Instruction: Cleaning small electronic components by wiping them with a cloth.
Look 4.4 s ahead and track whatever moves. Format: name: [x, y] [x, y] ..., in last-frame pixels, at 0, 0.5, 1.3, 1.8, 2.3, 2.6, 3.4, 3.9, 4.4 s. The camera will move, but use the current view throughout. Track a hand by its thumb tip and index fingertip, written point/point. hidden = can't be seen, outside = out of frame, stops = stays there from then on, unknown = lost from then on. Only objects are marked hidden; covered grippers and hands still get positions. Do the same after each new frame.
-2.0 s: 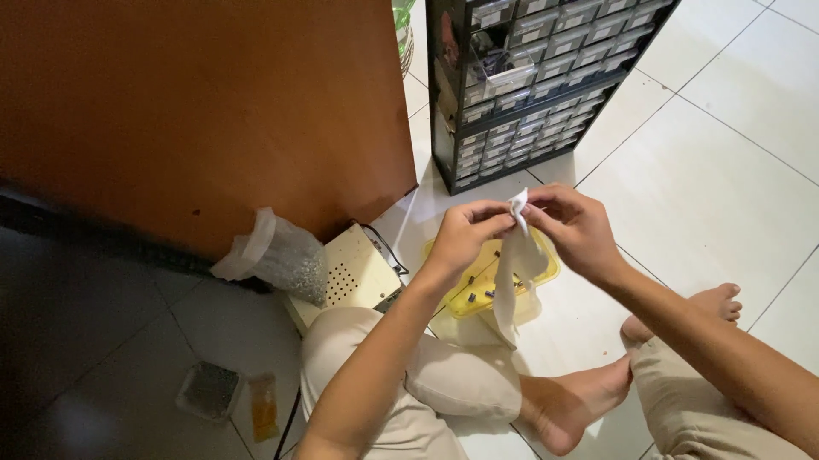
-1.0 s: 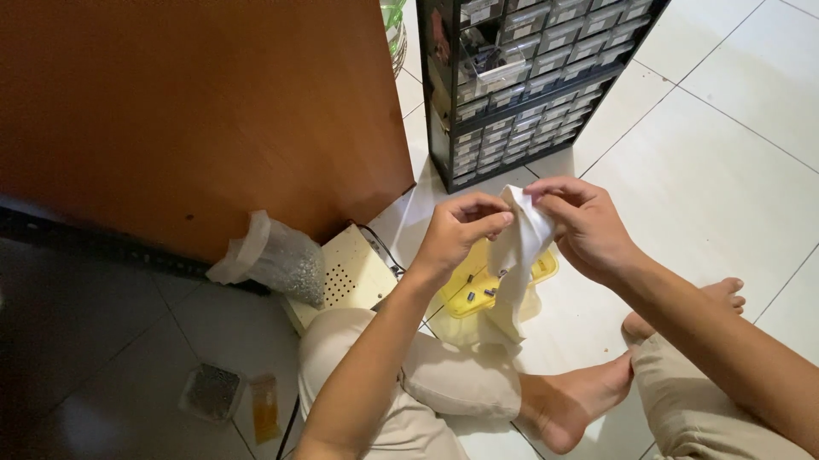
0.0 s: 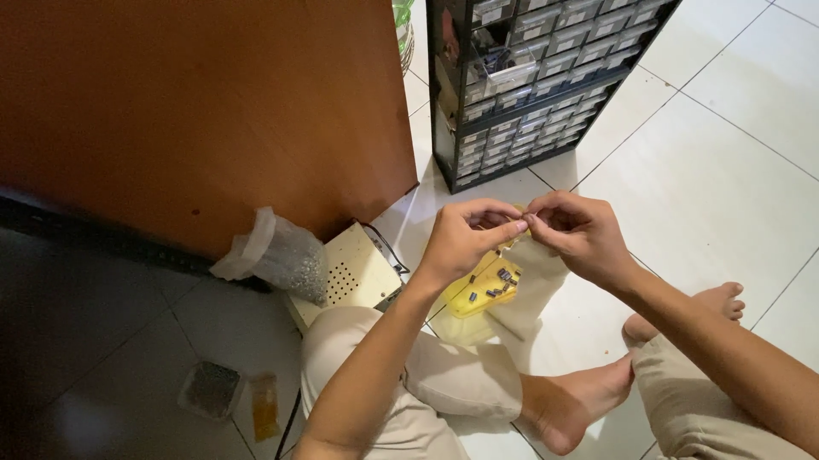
white cloth: [535, 279] [537, 274] [547, 264] [563, 250] [542, 240] [534, 252] [536, 231] [531, 254] [555, 219]
small dark capacitor: [526, 218] [528, 214] [524, 211] [503, 193] [534, 213] [529, 212] [520, 203] [513, 201] [506, 200]
left hand: [524, 229]/[520, 216] [526, 226]/[522, 213] [516, 222]/[518, 205] [502, 201]/[502, 190] [538, 220]/[534, 213] [533, 216]/[527, 214] [524, 205]/[516, 201] [526, 214]/[522, 219] [507, 206]/[503, 195]
right hand: [527, 225]/[524, 216] [530, 219]/[529, 213] [541, 207]/[531, 204] [585, 168]/[575, 188] [557, 214]/[550, 177] [534, 213]/[520, 203] [557, 183]/[545, 174] [528, 217]/[514, 206] [586, 165]/[574, 163]

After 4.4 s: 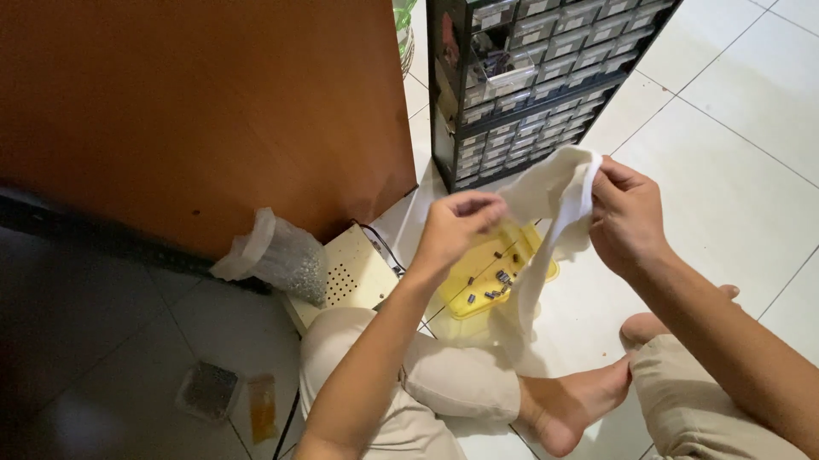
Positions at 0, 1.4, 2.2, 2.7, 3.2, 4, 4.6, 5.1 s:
white cloth: [553, 224] [525, 252] [530, 251] [522, 255] [519, 258] [548, 231] stops
left hand: [506, 211]/[502, 199] [511, 211]/[515, 202] [517, 214]/[521, 209] [508, 213]/[512, 208] [493, 75]/[497, 62] [491, 259]/[488, 254] [499, 274]/[499, 267] [503, 206]/[502, 208]
right hand: [583, 171]/[571, 169] [532, 212]/[517, 219] [535, 209]/[523, 220] [531, 220]/[513, 228] [528, 228]/[521, 242] [572, 185]/[561, 189] [561, 191]/[551, 196] [577, 181]/[562, 189]

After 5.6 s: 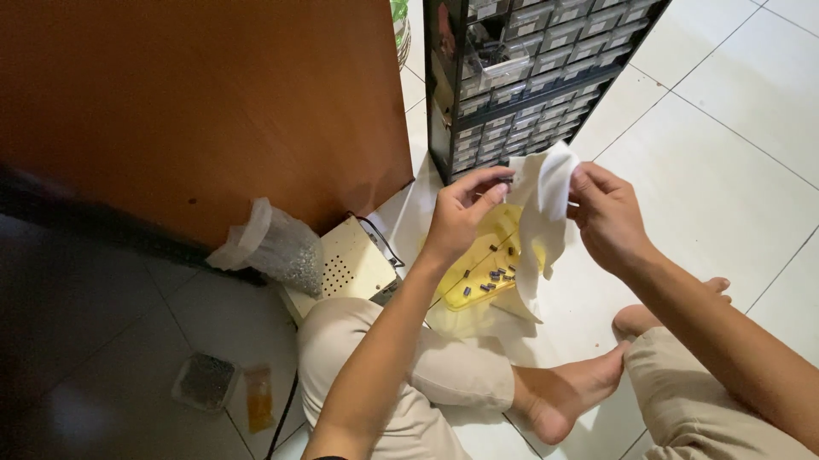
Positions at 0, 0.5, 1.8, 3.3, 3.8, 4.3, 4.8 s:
white cloth: [541, 215] [526, 244] [528, 254] [518, 246] [525, 249] [520, 247] [517, 252]
small dark capacitor: [505, 180] [520, 200] [520, 212] [513, 200] [519, 210] stops
left hand: [508, 188]/[512, 169] [521, 210]/[521, 191] [515, 219]/[522, 207] [516, 214]/[509, 192] [524, 221]/[518, 200] [513, 210]/[508, 197] [513, 209]/[510, 200]
right hand: [576, 170]/[556, 178] [533, 209]/[528, 197] [521, 231]/[529, 214] [524, 205]/[519, 197] [530, 208]/[519, 215] [527, 211]/[514, 213] [526, 215]/[515, 222]

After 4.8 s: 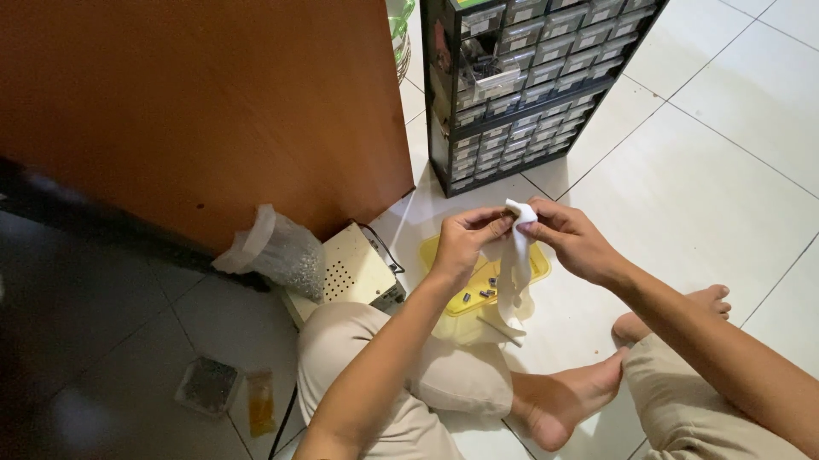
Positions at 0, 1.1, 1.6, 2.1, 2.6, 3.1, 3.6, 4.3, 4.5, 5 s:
white cloth: [514, 259] [513, 263] [515, 263] [524, 240] [518, 254] [519, 262] [519, 262] [516, 261] [523, 244] [505, 257]
small dark capacitor: [511, 216] [510, 220] [510, 218] [501, 211] [512, 215] hidden hidden [508, 222] [492, 203] hidden
left hand: [510, 218]/[507, 209] [512, 225]/[506, 213] [509, 222]/[508, 211] [498, 208]/[495, 201] [519, 224]/[511, 212] [516, 224]/[510, 213] [514, 233]/[510, 223] [505, 229]/[502, 220] [489, 212]/[487, 200] [505, 217]/[506, 207]
right hand: [522, 224]/[512, 231] [520, 228]/[509, 239] [521, 230]/[515, 242] [542, 202]/[534, 189] [524, 216]/[519, 197] [528, 221]/[519, 215] [521, 230]/[516, 218] [529, 227]/[530, 210] [538, 210]/[535, 201] [515, 226]/[512, 213]

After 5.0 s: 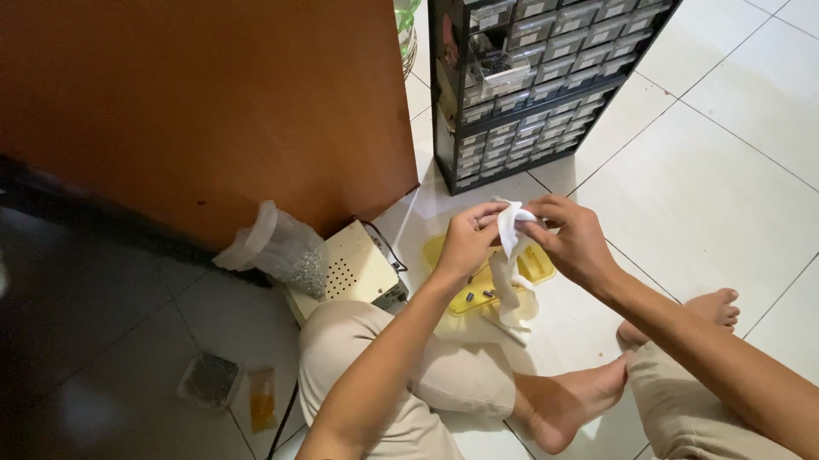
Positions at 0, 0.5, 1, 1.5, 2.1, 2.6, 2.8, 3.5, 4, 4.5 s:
white cloth: [509, 258] [508, 265] [517, 256] [516, 232] [519, 241] [523, 243] [524, 235] [515, 245] [510, 258] [570, 216]
small dark capacitor: hidden hidden hidden [513, 200] [519, 215] [520, 217] [506, 204] hidden hidden hidden
left hand: [510, 217]/[511, 207] [509, 226]/[508, 223] [511, 223]/[513, 216] [505, 201]/[506, 197] [516, 212]/[517, 208] [516, 218]/[520, 206] [500, 204]/[502, 193] [505, 225]/[508, 218] [486, 90]/[484, 79] [460, 116]/[462, 116]
right hand: [520, 227]/[517, 213] [523, 237]/[525, 236] [539, 219]/[524, 227] [550, 185]/[523, 206] [527, 223]/[517, 212] [524, 228]/[522, 217] [535, 218]/[528, 207] [528, 230]/[520, 224] [515, 251]/[511, 253] [618, 168]/[612, 168]

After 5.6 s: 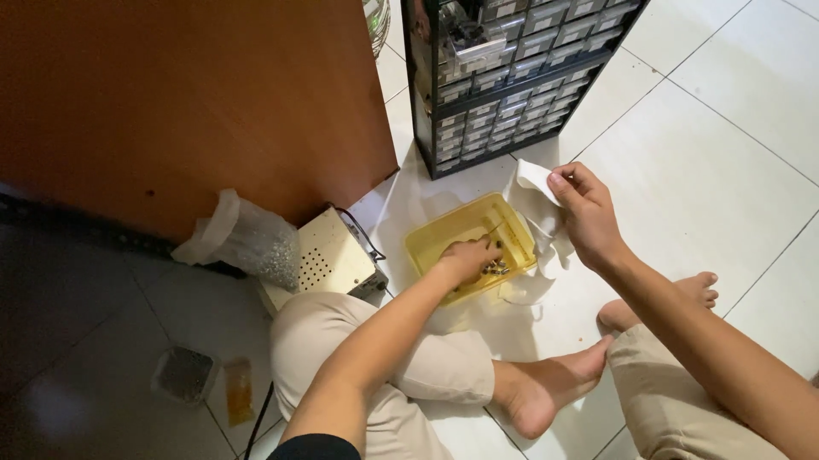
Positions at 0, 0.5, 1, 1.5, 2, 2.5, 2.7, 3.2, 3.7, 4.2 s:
white cloth: [537, 211] [538, 214] [536, 214] [535, 215] [538, 215] [539, 213] [550, 209] [514, 223] stops
small dark capacitor: hidden hidden hidden hidden hidden [491, 230] [494, 184] [482, 202] [473, 180] [479, 202]
left hand: [474, 275]/[499, 253] [469, 265]/[461, 258] [478, 257]/[485, 245] [481, 273]/[489, 263] [473, 260]/[473, 257] [492, 238]/[490, 233] [497, 190]/[494, 182] [494, 205]/[496, 195] [471, 186]/[477, 182] [495, 210]/[497, 194]
right hand: [555, 175]/[546, 180] [553, 179]/[545, 185] [552, 177]/[544, 184] [546, 180]/[537, 187] [551, 180]/[541, 187] [556, 179]/[549, 182] [578, 163]/[568, 168] [550, 185]/[527, 190] [513, 222]/[507, 219] [515, 205]/[505, 195]

